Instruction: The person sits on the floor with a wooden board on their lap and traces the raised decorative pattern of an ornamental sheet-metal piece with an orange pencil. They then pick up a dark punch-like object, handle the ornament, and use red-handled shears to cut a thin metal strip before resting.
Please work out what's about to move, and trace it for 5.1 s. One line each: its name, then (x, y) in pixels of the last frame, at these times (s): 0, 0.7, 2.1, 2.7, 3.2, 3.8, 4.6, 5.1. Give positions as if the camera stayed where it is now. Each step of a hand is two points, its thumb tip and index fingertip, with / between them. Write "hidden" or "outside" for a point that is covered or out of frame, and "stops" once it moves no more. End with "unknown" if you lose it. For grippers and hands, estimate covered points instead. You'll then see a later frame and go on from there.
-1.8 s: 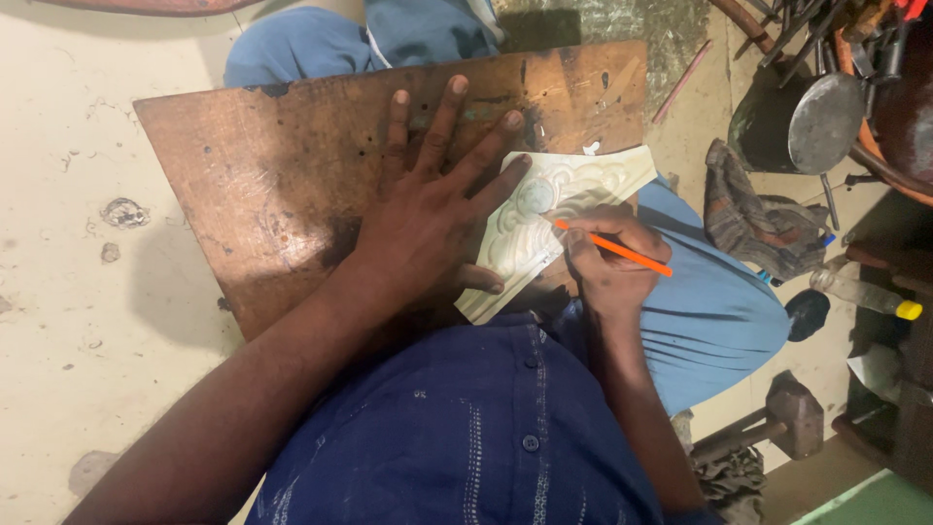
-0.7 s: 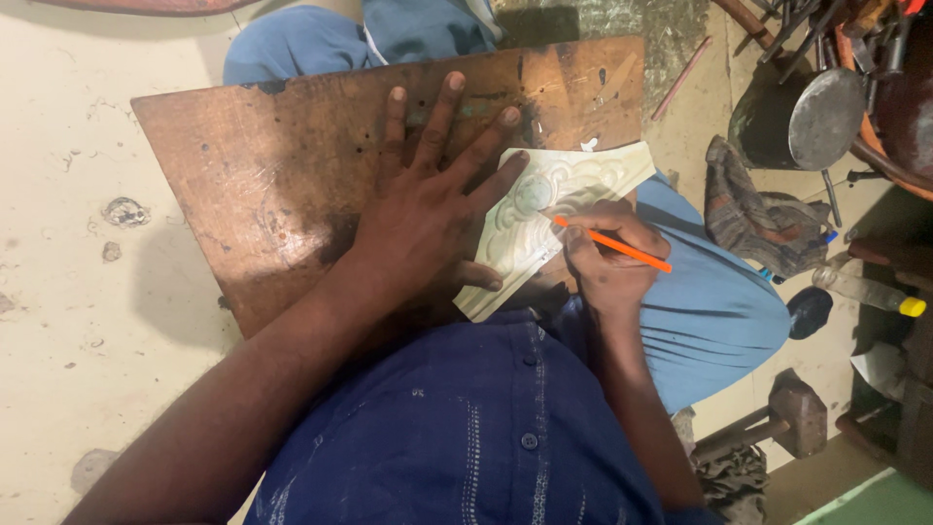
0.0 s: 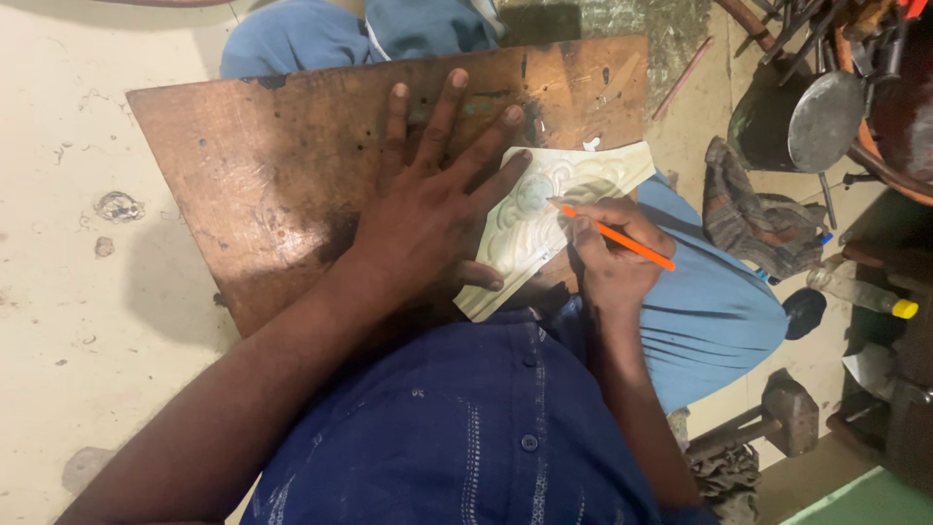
right hand: (585, 221)/(584, 210) (584, 214)/(583, 206) (587, 212)/(584, 202) (589, 212)/(590, 204) (586, 216)/(586, 206) (589, 209)/(585, 198) (581, 210)/(577, 196) (587, 208)/(583, 190)

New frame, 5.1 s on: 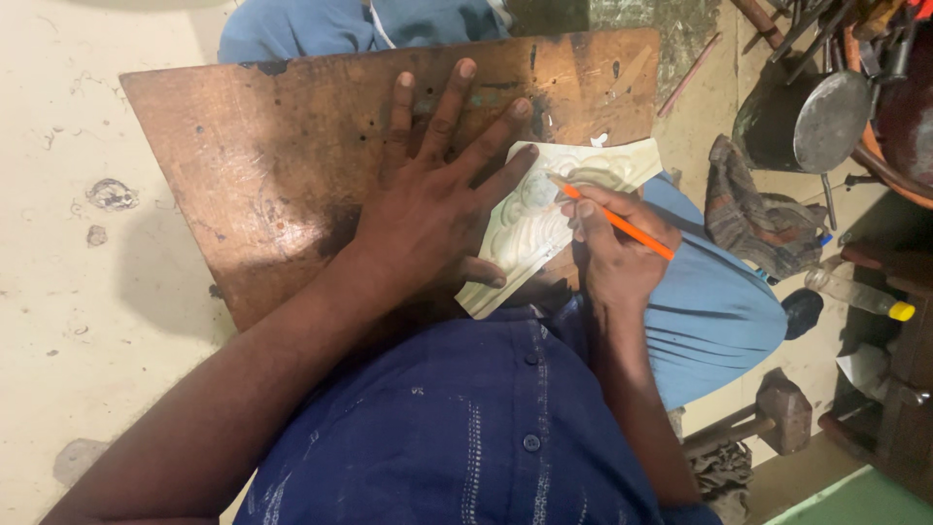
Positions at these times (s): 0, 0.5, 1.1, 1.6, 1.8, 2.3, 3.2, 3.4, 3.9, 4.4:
embossed triangular sheet-metal ornament: (538, 216) (538, 215) (538, 215) (537, 215) (538, 214) (525, 188) (489, 8) outside outside outside
orange pencil: (614, 219) (613, 217) (613, 217) (613, 218) (614, 214) (690, 165) (656, 66) (629, 31) (610, 29) (618, 40)
left hand: (489, 284)/(529, 153) (489, 284)/(529, 151) (491, 285)/(532, 154) (490, 284)/(531, 151) (488, 284)/(527, 152) (467, 263)/(506, 108) (388, 9)/outside outside outside outside
right hand: (589, 201)/(585, 183) (585, 200)/(583, 184) (587, 201)/(584, 185) (584, 199)/(582, 184) (590, 199)/(586, 185) (658, 137)/(670, 116) (629, 33)/(652, 23) outside outside outside

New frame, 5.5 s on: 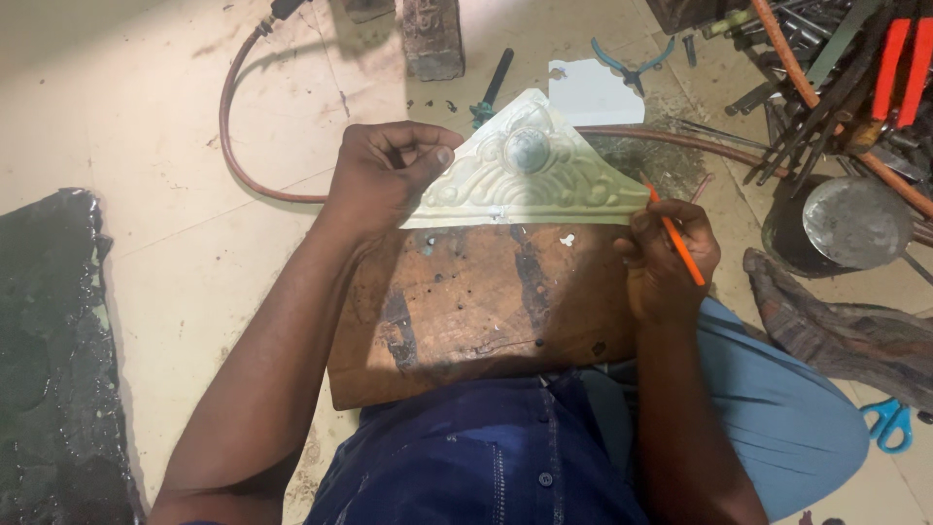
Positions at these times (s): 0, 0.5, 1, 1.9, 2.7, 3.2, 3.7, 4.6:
embossed triangular sheet-metal ornament: (526, 172) (527, 175) (527, 178) (530, 187) (537, 197) (535, 199) (535, 223) (510, 233)
orange pencil: (674, 235) (674, 237) (675, 240) (679, 242) (687, 246) (685, 248) (697, 272) (740, 478)
left hand: (450, 153)/(458, 144) (446, 159)/(456, 149) (445, 163)/(457, 152) (451, 180)/(459, 166) (459, 192)/(469, 175) (458, 196)/(468, 180) (479, 221)/(488, 211) (589, 214)/(587, 202)
right hand: (645, 214)/(658, 207) (644, 216)/(657, 207) (645, 220)/(658, 213) (649, 225)/(663, 215) (653, 228)/(667, 220) (653, 230)/(665, 221) (669, 253)/(677, 247) (669, 486)/(692, 449)

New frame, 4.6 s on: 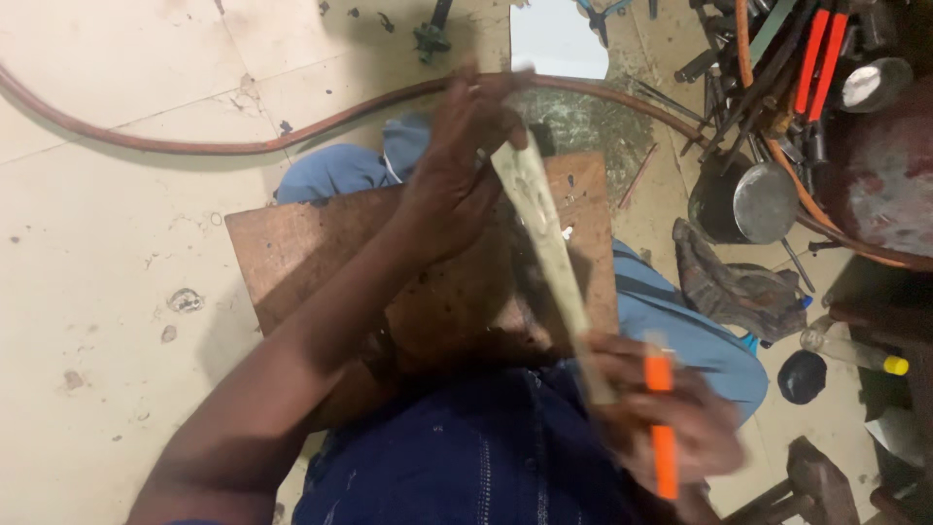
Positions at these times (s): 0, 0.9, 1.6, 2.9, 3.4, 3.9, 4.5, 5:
embossed triangular sheet-metal ornament: (544, 233) (537, 252) (533, 256) (548, 252) stops
orange pencil: (662, 416) (588, 260) (584, 267) (592, 305) (581, 274) (583, 264) (599, 265) (632, 278)
dark rod tool with teal end: (436, 22) (436, 22) (436, 22) (419, 50) (59, 175) (87, 293) (87, 285) (128, 266)
left hand: (518, 146)/(522, 134) (390, 232)/(390, 222) (385, 255)/(386, 235) (396, 87)/(390, 69) (75, 229)/(33, 228) (123, 322)/(106, 325) (118, 313)/(65, 296) (99, 287)/outside
right hand: (602, 430)/(620, 392) (556, 252)/(564, 236) (560, 256)/(560, 242) (564, 285)/(561, 269) (552, 258)/(549, 244) (557, 244)/(552, 232) (598, 233)/(577, 221) (632, 246)/(619, 234)

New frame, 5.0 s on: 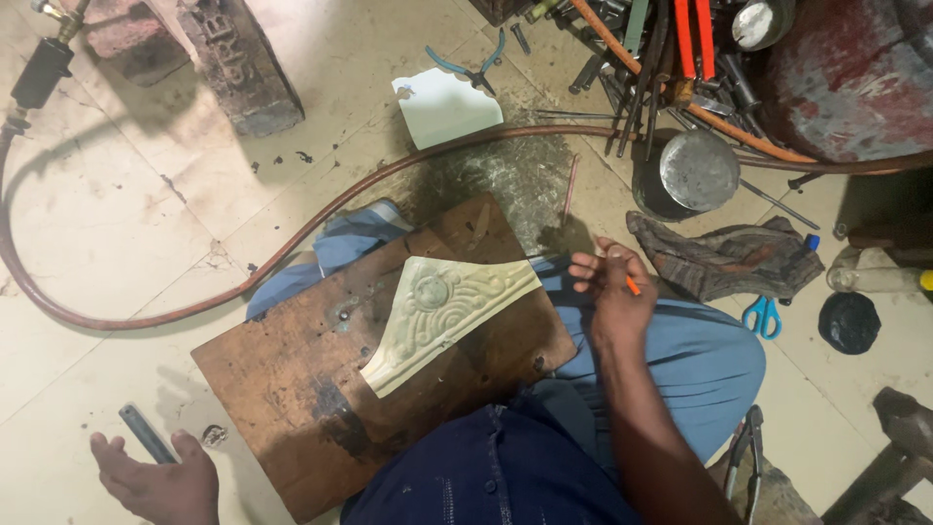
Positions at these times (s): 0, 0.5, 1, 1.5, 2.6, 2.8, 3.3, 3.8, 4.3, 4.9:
embossed triangular sheet-metal ornament: (440, 309) (440, 309) (440, 309) (440, 309) (433, 306) (501, 296) (462, 308) (454, 317) (439, 325) (491, 349)
orange pencil: (627, 280) (696, 247) (663, 246) (771, 166) (698, 173) stops
round black lump: (848, 322) (848, 322) (848, 322) (848, 322) (848, 322) (848, 322) (840, 329) (836, 328) (828, 338) (812, 339)
left hand: (181, 439)/(95, 444) (173, 421)/(97, 435) (171, 407)/(158, 403) (142, 410)/(176, 394) (385, 354)/(339, 296) (448, 360)/(419, 284) (391, 339)/(359, 271) (371, 335)/(348, 283) (345, 327)/(331, 294) (441, 332)/(439, 336)
right hand: (616, 250)/(602, 242) (655, 259)/(660, 248) (624, 287)/(640, 242) (717, 205)/(715, 178) (618, 236)/(618, 217) (701, 293)/(709, 279) (830, 322)/(903, 339) (811, 322)/(896, 333) (793, 329)/(844, 318) (827, 345)/(843, 332)

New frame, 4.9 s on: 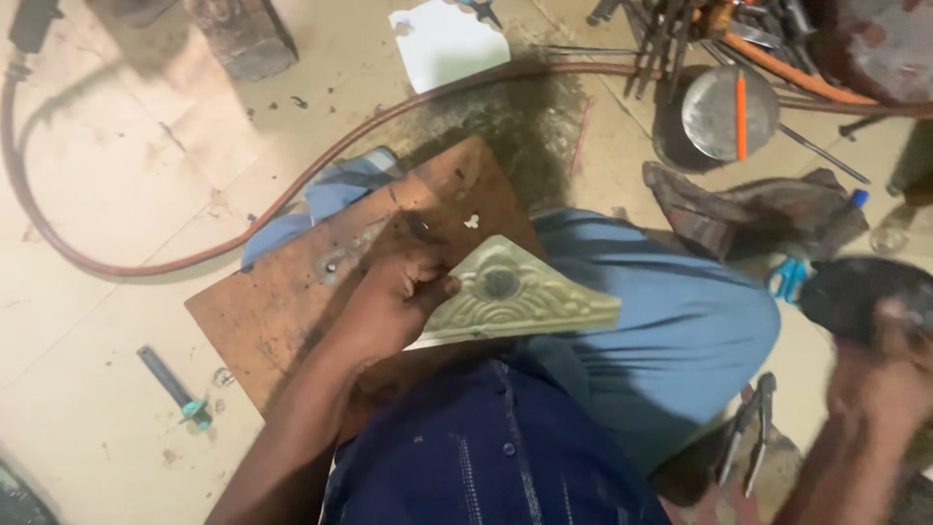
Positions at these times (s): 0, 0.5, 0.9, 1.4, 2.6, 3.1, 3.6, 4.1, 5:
embossed triangular sheet-metal ornament: (503, 299) (508, 318) (518, 307) (306, 196) (533, 298) (505, 314) (519, 314) (526, 331) (479, 316)
round black lump: (866, 302) (533, 239) (527, 256) (530, 247) (511, 231) (494, 250) (486, 262) (498, 283) (431, 263)
left hand: (460, 284)/(458, 288) (437, 312)/(448, 292) (439, 294)/(445, 289) (240, 239)/(239, 224) (442, 293)/(454, 284) (419, 308)/(427, 298) (426, 295)/(406, 257) (447, 319)/(437, 286) (447, 295)/(449, 239)
right hand: (882, 309)/(904, 296) (564, 239)/(560, 193) (544, 271)/(535, 225) (588, 234)/(555, 218) (568, 225)/(548, 190) (547, 257)/(537, 213) (544, 285)/(529, 242) (516, 329)/(502, 266) (488, 291)/(479, 204)

